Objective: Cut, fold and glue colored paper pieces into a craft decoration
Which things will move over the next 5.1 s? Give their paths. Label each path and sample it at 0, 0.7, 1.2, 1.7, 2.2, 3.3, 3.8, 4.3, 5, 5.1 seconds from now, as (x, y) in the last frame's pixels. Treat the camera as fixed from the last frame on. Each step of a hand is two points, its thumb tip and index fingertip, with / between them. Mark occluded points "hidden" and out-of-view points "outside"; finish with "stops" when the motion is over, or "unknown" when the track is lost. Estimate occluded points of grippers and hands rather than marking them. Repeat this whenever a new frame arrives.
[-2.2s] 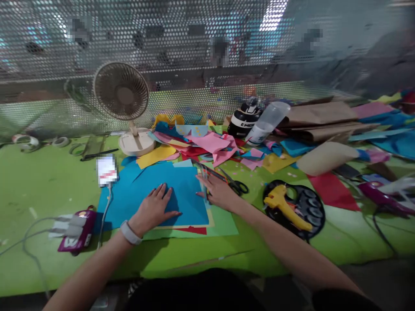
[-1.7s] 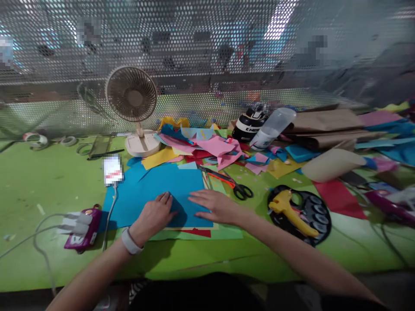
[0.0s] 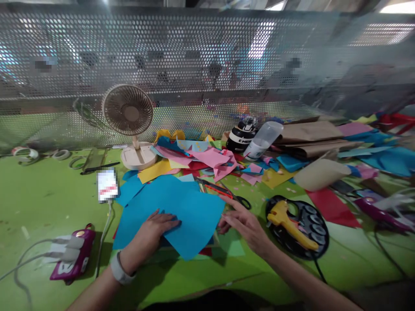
blue paper sheet: (175, 212) (178, 225) (174, 203) (170, 205) (173, 202) (173, 200) stops
left hand: (166, 230)/(181, 223) (165, 243)/(174, 235) (154, 215)/(140, 227) (150, 219)/(144, 206) (154, 215)/(151, 205) stops
right hand: (224, 214)/(217, 196) (210, 228)/(197, 233) unknown

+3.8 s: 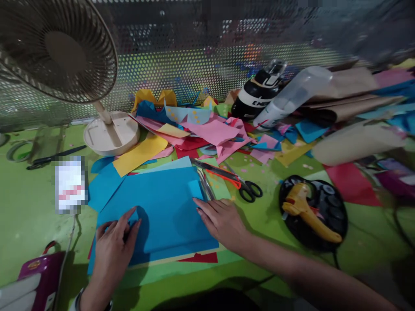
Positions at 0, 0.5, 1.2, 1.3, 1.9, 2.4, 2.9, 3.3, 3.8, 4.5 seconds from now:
blue paper sheet: (162, 210) (160, 207) (161, 206) (161, 205) (160, 206) (159, 205) (158, 204) (158, 204) (156, 202) (158, 212)
left hand: (138, 223)/(136, 210) (140, 222)/(135, 208) (140, 222)/(135, 207) (141, 222)/(135, 207) (141, 222)/(134, 207) (139, 221)/(133, 207) (139, 220)/(133, 205) (139, 221)/(133, 205) (135, 219)/(134, 202) (170, 221)/(162, 202)
right hand: (201, 210)/(193, 200) (200, 207)/(196, 197) (205, 207)/(196, 198) (205, 207)/(196, 198) (204, 209)/(195, 200) (202, 210)/(194, 203) (203, 209)/(194, 202) (204, 208)/(194, 201) (197, 217)/(193, 206) (196, 226)/(192, 207)

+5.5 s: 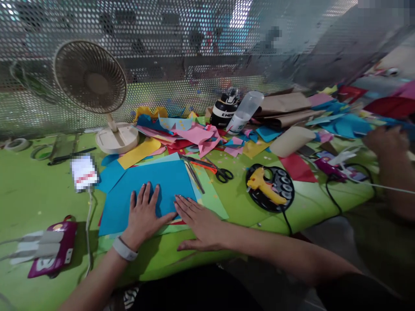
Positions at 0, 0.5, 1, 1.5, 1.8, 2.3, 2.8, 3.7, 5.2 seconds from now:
blue paper sheet: (154, 189) (155, 193) (153, 193) (150, 190) (144, 180) (148, 177) (148, 176) stops
orange utility knife: (200, 163) (200, 163) (200, 163) (200, 163) (200, 163) (199, 161) (208, 179) (205, 187) (205, 183)
left hand: (172, 213)/(159, 187) (132, 223)/(127, 202) (173, 239)/(171, 207) (164, 221)/(161, 198) (158, 208)/(154, 191) (162, 202)/(153, 183) (163, 202)/(160, 184) stops
right hand: (180, 252)/(173, 205) (199, 251)/(189, 209) (199, 247)/(190, 210) (190, 214)/(184, 202) (176, 206)/(167, 198) (205, 168)/(202, 160) (211, 181)/(213, 185) (203, 191)/(212, 189) (207, 186)/(214, 185)

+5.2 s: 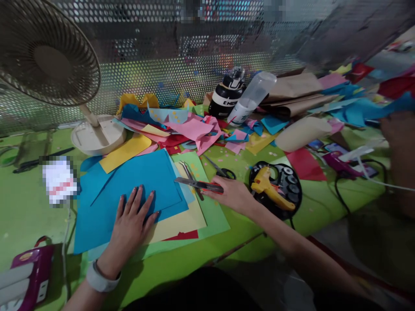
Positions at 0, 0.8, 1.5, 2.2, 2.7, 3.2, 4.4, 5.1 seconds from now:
blue paper sheet: (139, 181) (139, 181) (140, 181) (141, 183) (140, 184) (140, 184) (137, 190) (140, 191)
orange utility knife: (203, 186) (203, 195) (203, 196) (197, 202) (189, 206) (181, 210) (167, 220) (170, 221)
left hand: (154, 213)/(154, 193) (155, 213)/(154, 193) (155, 213)/(155, 193) (156, 214)/(155, 193) (156, 214)/(155, 194) (156, 214)/(155, 194) (146, 234)/(140, 206) (150, 233)/(146, 206)
right hand: (205, 191)/(213, 189) (202, 202)/(210, 197) (201, 203)/(209, 197) (201, 206)/(198, 195) (196, 211)/(193, 200) (191, 214)/(188, 203) (184, 221)/(182, 209) (188, 218)/(186, 206)

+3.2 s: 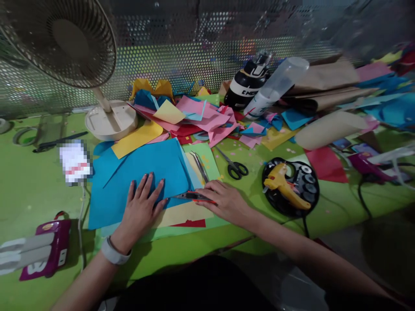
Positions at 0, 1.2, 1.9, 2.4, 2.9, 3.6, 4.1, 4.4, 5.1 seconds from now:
orange utility knife: (193, 196) (185, 201) (189, 200) (185, 201) (180, 205) (170, 210) (163, 212) (164, 217) (234, 167)
left hand: (164, 200)/(164, 181) (154, 217)/(149, 191) (158, 217)/(155, 191) (140, 209)/(146, 193) (140, 209)/(145, 193) (135, 206)/(140, 188) (134, 206)/(140, 189) (140, 208)/(139, 188) (137, 214)/(140, 197)
right hand: (200, 203)/(196, 192) (192, 208)/(190, 198) (196, 206)/(194, 195) (191, 208)/(189, 198) (186, 211)/(183, 201) (180, 216)/(178, 205) (172, 216)/(171, 206) (180, 222)/(175, 208) (189, 169)/(189, 161)

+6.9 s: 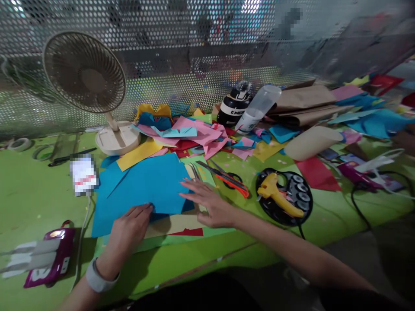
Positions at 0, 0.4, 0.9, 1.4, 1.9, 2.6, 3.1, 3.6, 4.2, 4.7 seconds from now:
blue paper sheet: (150, 185) (156, 186) (158, 183) stops
left hand: (149, 216)/(155, 209) (155, 210)/(153, 212) (172, 224)/(175, 200) (159, 208)/(155, 213) (158, 201)/(154, 204) (154, 199)/(149, 204) stops
right hand: (195, 208)/(179, 195) (180, 196)/(187, 203) (181, 189)/(183, 191) (182, 192)/(185, 196) (176, 240)/(172, 203) (174, 232)/(173, 197) stops

